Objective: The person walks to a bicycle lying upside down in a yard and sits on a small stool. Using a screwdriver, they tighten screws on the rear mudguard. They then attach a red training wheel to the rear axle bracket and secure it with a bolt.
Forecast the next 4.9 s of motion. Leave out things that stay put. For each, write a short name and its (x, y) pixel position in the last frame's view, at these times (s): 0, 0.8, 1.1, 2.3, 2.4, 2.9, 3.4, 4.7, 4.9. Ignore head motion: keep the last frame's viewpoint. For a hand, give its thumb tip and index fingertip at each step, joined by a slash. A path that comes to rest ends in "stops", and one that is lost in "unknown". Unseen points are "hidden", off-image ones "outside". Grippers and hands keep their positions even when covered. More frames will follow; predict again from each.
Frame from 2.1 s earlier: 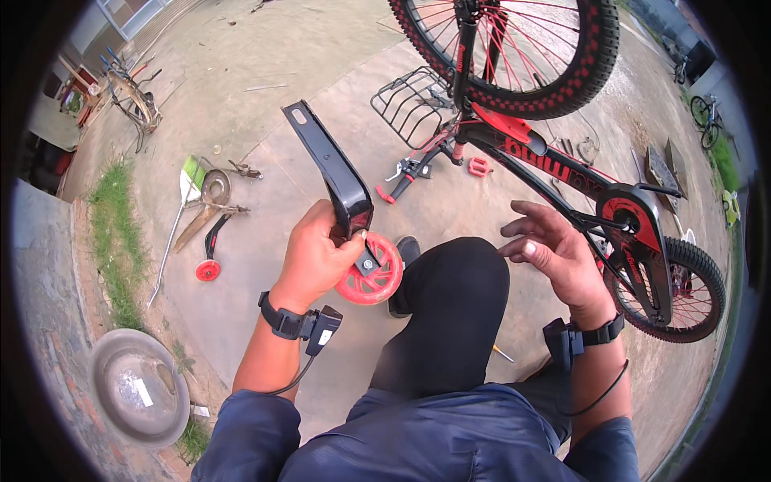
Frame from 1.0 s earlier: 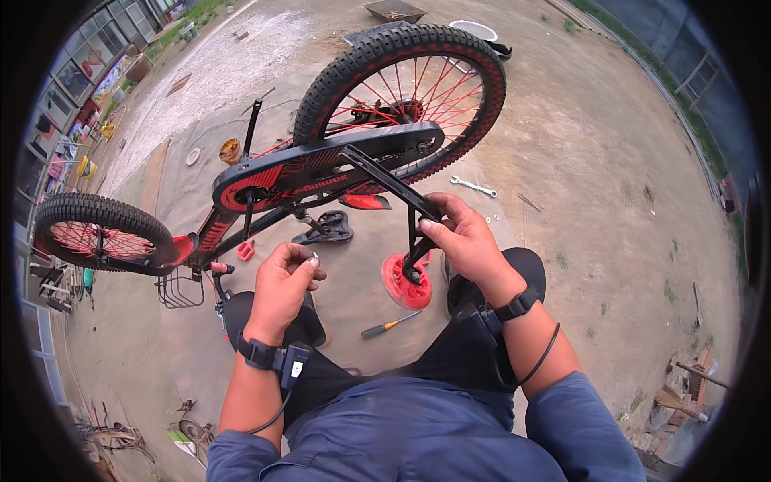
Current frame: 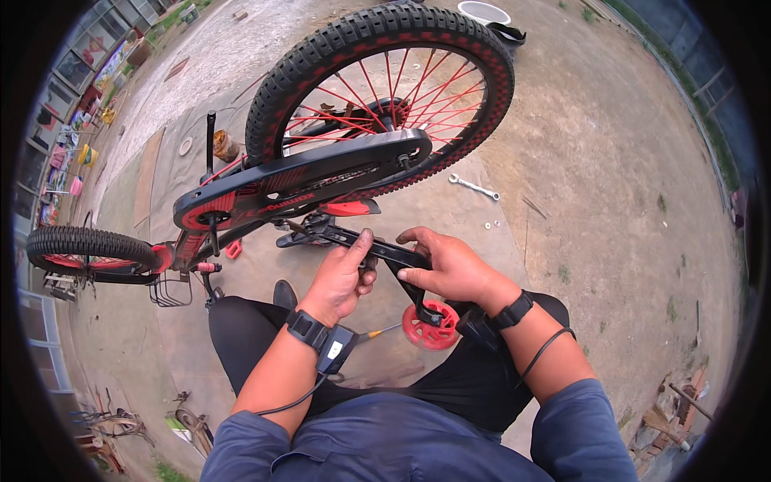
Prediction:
red training wheel with black bracket: (413, 287) (416, 295) (432, 287) (483, 173) (483, 167) (474, 158) (468, 141) (468, 148) (465, 151)
small silver nut: hidden hidden hidden hidden hidden (409, 194) hidden (413, 169) (415, 168)
left hand: (363, 230)/(368, 250) (368, 191)/(386, 211) (384, 194)/(407, 209) (399, 205)/(407, 202) (400, 204)/(408, 200) (405, 198)/(412, 192) (409, 182)/(415, 181) (407, 173)/(420, 171) (407, 171)/(418, 171)
right hand: (404, 276)/(405, 242) (421, 293)/(402, 257) (438, 279)/(424, 215) (481, 151)/(462, 133) (480, 149)/(460, 130) (472, 137)/(456, 119) (472, 118)/(450, 106) (459, 125)/(439, 108) (456, 126)/(437, 109)

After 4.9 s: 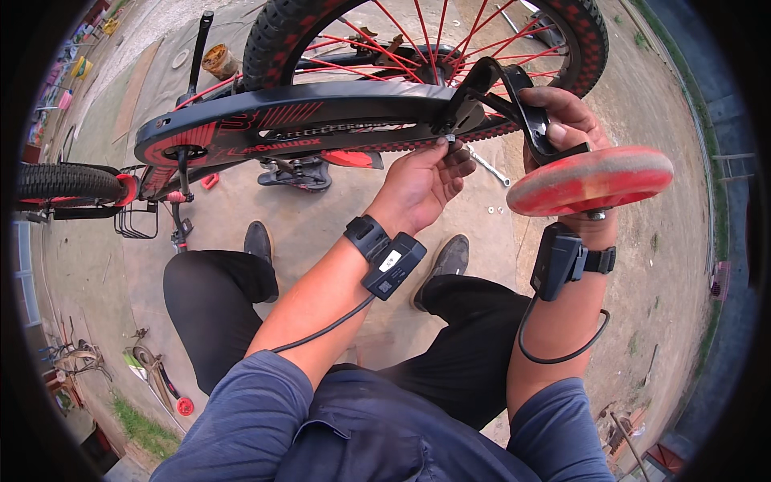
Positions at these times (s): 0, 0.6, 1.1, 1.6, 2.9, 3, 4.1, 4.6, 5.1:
red training wheel with black bracket: (546, 153) (547, 155) (548, 152) (552, 152) (558, 156) (558, 156) (558, 160) (560, 163) (545, 162)
left hand: (441, 138)/(454, 142) (449, 133)/(458, 143) (426, 137)/(437, 143) (427, 142)/(441, 146) (440, 140)/(456, 142) stops

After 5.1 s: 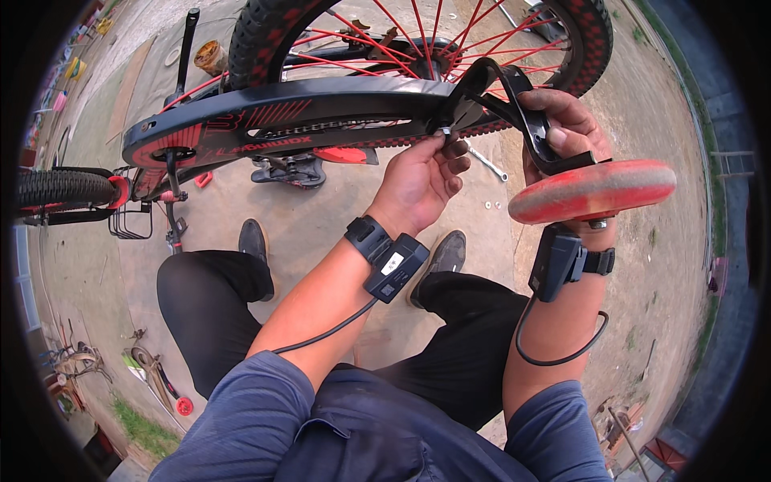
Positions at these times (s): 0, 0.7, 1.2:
red training wheel with black bracket: (548, 161) (547, 171) (566, 162)
right hand: (553, 129)/(526, 91) (551, 130)/(522, 96) (574, 113)/(539, 79)

